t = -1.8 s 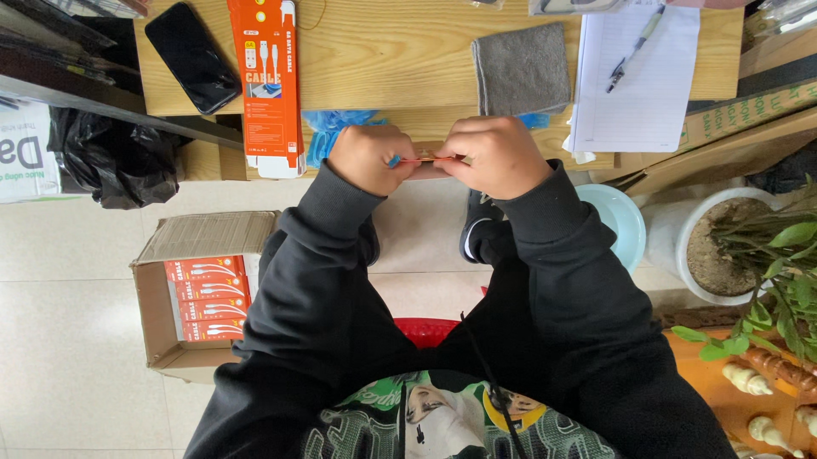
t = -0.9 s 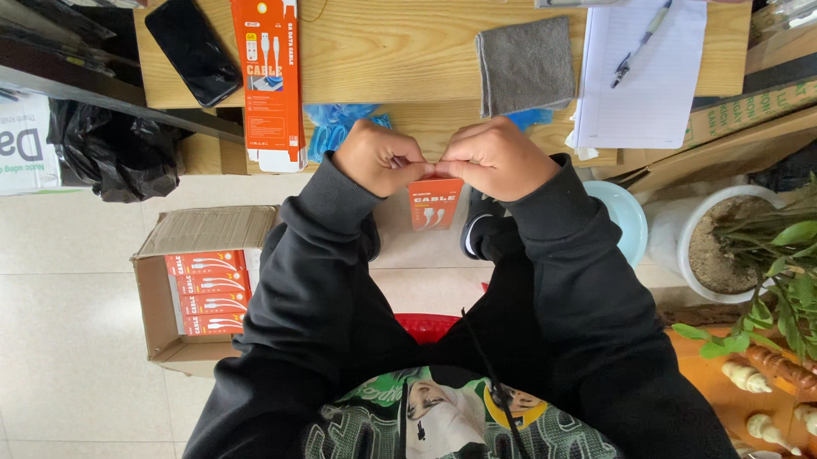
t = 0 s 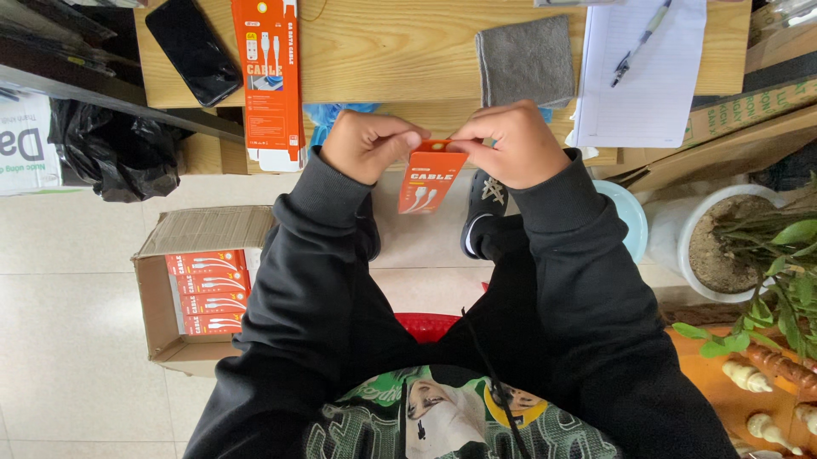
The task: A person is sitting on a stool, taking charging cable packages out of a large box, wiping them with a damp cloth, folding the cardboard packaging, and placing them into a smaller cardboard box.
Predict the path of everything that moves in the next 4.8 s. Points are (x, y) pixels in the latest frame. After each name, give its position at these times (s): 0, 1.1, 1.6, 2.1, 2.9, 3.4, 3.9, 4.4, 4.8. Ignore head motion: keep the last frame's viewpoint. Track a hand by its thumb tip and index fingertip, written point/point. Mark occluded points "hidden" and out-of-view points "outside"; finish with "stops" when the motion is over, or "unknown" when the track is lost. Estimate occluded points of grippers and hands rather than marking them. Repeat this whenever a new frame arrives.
orange cable box: (429, 179) (430, 151) (438, 166) (430, 155) (426, 173) (432, 178) (437, 169) (437, 162) (440, 157)
left hand: (418, 132)/(426, 135) (435, 142)/(436, 119) (446, 156)/(440, 146) (415, 124)/(412, 108) (433, 139)/(436, 109) (436, 154)/(438, 127) (428, 144)/(427, 93) (422, 133)/(413, 104) (424, 129)/(415, 100)
right hand: (450, 140)/(451, 150) (453, 133)/(457, 125) (448, 138)/(459, 142) (464, 111)/(464, 95) (441, 135)/(449, 120) (441, 137)/(448, 121) (451, 129)/(458, 131) (458, 116)/(454, 116) (460, 113)/(455, 113)

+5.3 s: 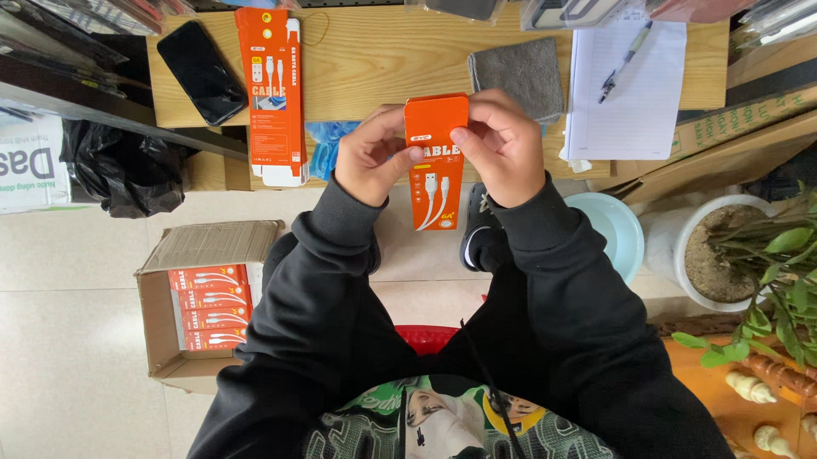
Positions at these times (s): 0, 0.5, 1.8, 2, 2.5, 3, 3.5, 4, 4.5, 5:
orange cable box: (437, 166) (438, 173) (435, 186) (429, 172) (431, 162) (426, 164) (422, 170) (416, 173) (418, 173) (424, 170)
left hand: (424, 149)/(422, 113) (416, 142)/(426, 124) (421, 145)/(423, 141) (419, 140)/(420, 132) (421, 135)/(419, 133) (413, 128)/(417, 132) (408, 127)/(413, 143) (404, 126)/(398, 157) (406, 125)/(402, 153) (423, 129)/(424, 135)
right hand: (455, 126)/(448, 118) (450, 141)/(445, 134) (445, 141)/(446, 141) (444, 137)/(449, 138) (445, 132)/(452, 108) (441, 134)/(449, 105) (431, 142)/(441, 110) (425, 146)/(423, 120) (428, 142)/(426, 115) (439, 129)/(438, 108)

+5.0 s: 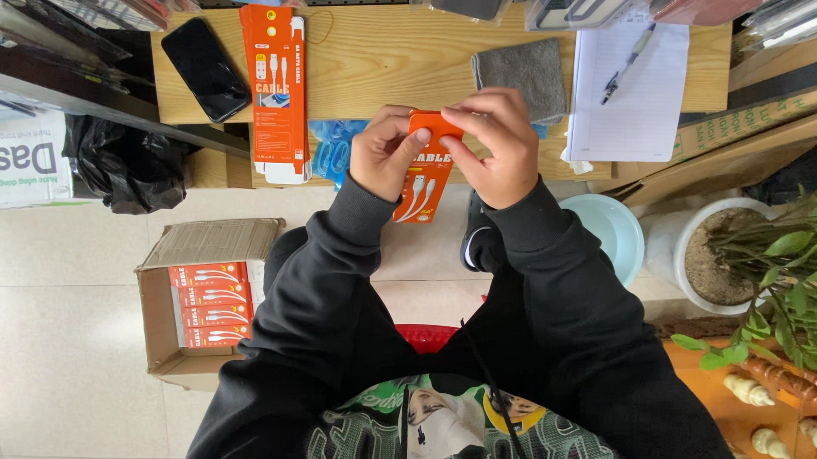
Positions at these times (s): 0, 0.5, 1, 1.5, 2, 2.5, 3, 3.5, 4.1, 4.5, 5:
left hand: (426, 129)/(427, 134) (454, 157)/(451, 140) (457, 161)/(451, 148) (447, 150)/(440, 136) (441, 147)/(437, 130) (438, 144)/(435, 124) (436, 143)/(434, 125) (433, 141)/(424, 128) stops
right hand: (443, 129)/(442, 108) (454, 127)/(451, 124) (450, 133)/(452, 125) (448, 127)/(450, 122) (446, 136)/(443, 116) (449, 129)/(451, 105) (447, 134)/(445, 112) (444, 134)/(446, 117) (442, 134)/(445, 120) stops

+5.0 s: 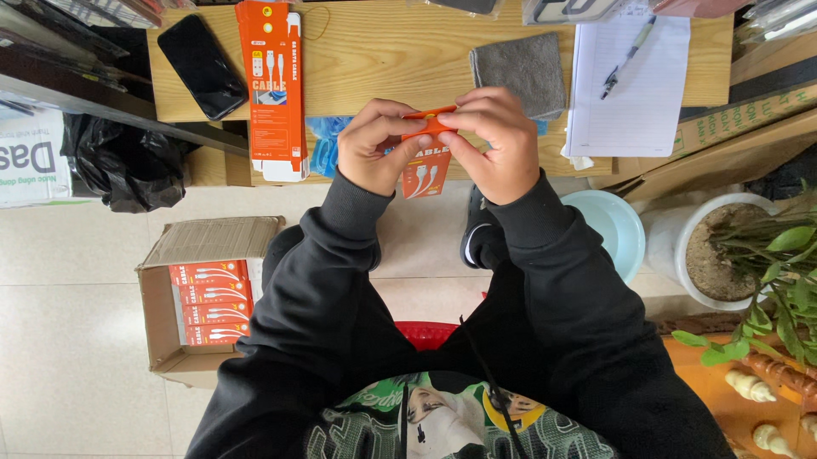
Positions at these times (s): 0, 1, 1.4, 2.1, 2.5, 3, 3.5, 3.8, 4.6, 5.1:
orange cable box: (428, 157) (426, 160) (427, 165) (429, 160) (430, 157) (437, 134) (428, 159) stops
left hand: (429, 133)/(422, 121) (430, 134)/(428, 125) (428, 129)/(428, 121) (425, 129)/(422, 122) (447, 145)/(434, 107) (452, 149)/(442, 111) (453, 161)/(450, 103) (454, 170)/(450, 113) (456, 171)/(454, 112) (458, 175)/(454, 120)
right hand: (441, 129)/(440, 119) (438, 138)/(437, 125) (443, 131)/(440, 121) (446, 128)/(443, 120) (457, 118)/(456, 105) (458, 113)/(456, 105) (469, 116)/(462, 106) (464, 127)/(462, 117) (468, 130)/(469, 113) (466, 137)/(472, 131)

